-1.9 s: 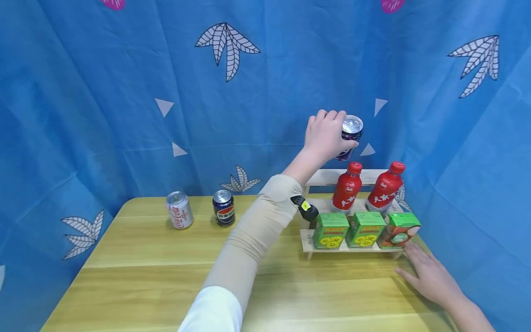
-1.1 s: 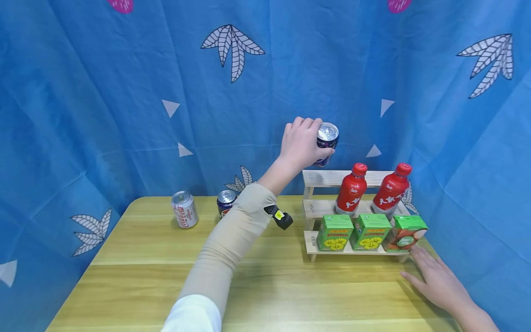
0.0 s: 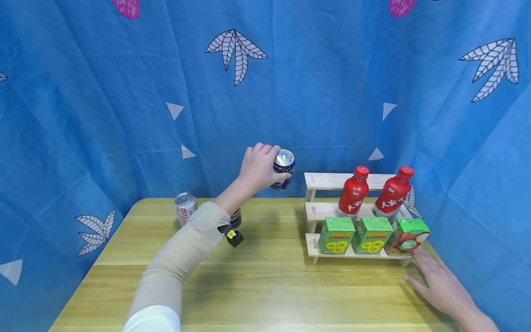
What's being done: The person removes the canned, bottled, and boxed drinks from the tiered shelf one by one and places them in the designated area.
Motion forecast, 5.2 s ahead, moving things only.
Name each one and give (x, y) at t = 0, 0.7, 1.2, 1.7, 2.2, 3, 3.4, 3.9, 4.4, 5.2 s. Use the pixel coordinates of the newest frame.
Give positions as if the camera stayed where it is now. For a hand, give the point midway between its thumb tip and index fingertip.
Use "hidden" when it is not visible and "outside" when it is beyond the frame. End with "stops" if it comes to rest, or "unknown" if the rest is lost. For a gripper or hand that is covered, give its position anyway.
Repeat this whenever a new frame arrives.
dark blue Pepsi can: (283, 170) (266, 183) (266, 194) (268, 202) (270, 210) stops
left hand: (287, 162) (272, 177) (273, 186) (274, 194) (276, 201) (276, 203) (280, 198) (295, 189) (317, 187) (350, 189)

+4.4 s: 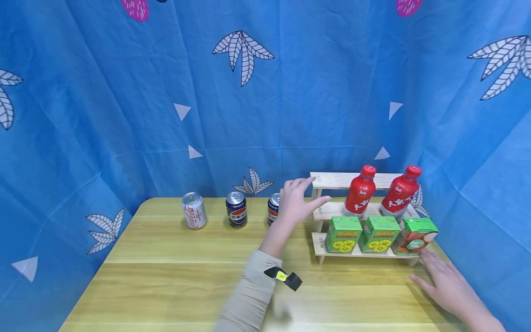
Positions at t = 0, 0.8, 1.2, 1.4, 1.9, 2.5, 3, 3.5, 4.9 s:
red drink bottle: (360, 192) (360, 192) (360, 192) (361, 191) (361, 191) (361, 192) (354, 187) (337, 185) (295, 198)
left hand: (324, 186) (357, 189) (361, 188) (363, 189) (364, 190) (363, 189) (358, 185) (341, 181) (299, 195)

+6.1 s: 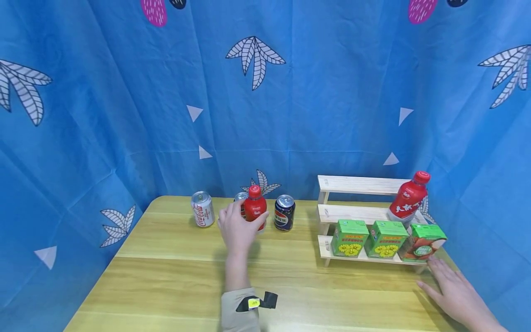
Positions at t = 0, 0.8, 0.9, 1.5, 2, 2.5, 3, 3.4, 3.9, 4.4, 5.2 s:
red drink bottle: (255, 208) (232, 215) (230, 216) (222, 221) stops
left hand: (258, 204) (236, 211) (234, 212) (226, 217) (223, 218) (223, 220) (216, 213) (223, 204) (251, 195) (287, 197) (338, 203)

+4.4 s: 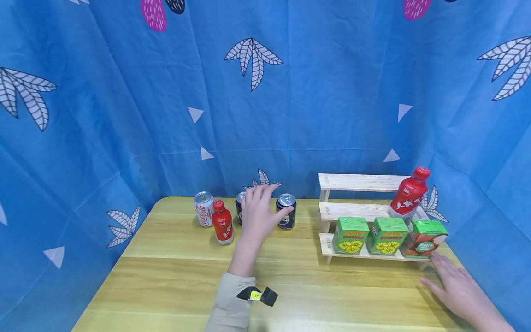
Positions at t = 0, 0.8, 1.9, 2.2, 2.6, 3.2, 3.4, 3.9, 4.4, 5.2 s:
red drink bottle: (409, 194) (409, 194) (409, 194) (409, 194) (411, 193) (412, 194) (412, 193) (412, 195) (410, 193) (394, 185)
left hand: (287, 196) (337, 201) (387, 187) (397, 188) (408, 192) (415, 192) (415, 191) (415, 192) (413, 191) (398, 183)

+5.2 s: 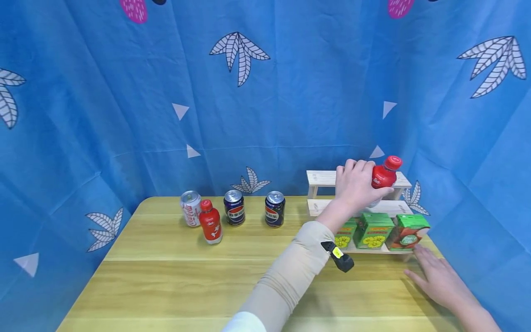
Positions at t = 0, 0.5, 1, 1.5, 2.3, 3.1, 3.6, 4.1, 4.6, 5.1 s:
red drink bottle: (380, 181) (371, 177) (358, 173) (337, 173) (307, 182) (282, 192) (268, 199) (259, 207) (254, 213) (253, 217)
left hand: (384, 178) (374, 174) (360, 171) (340, 168) (311, 177) (287, 187) (271, 193) (263, 203) (257, 209) (256, 213)

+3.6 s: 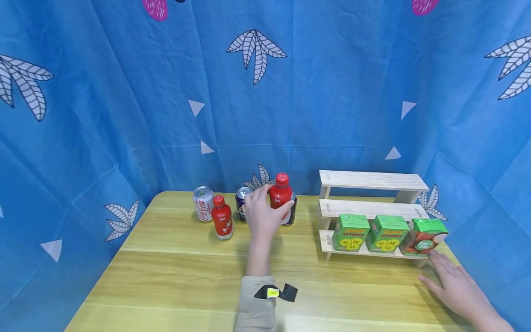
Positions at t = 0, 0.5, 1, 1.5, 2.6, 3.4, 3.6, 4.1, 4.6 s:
red drink bottle: (280, 197) (271, 205) (265, 211) (264, 215) stops
left hand: (284, 192) (275, 202) (269, 207) (268, 211) (268, 212) (267, 201) (273, 197) (303, 201) (334, 212)

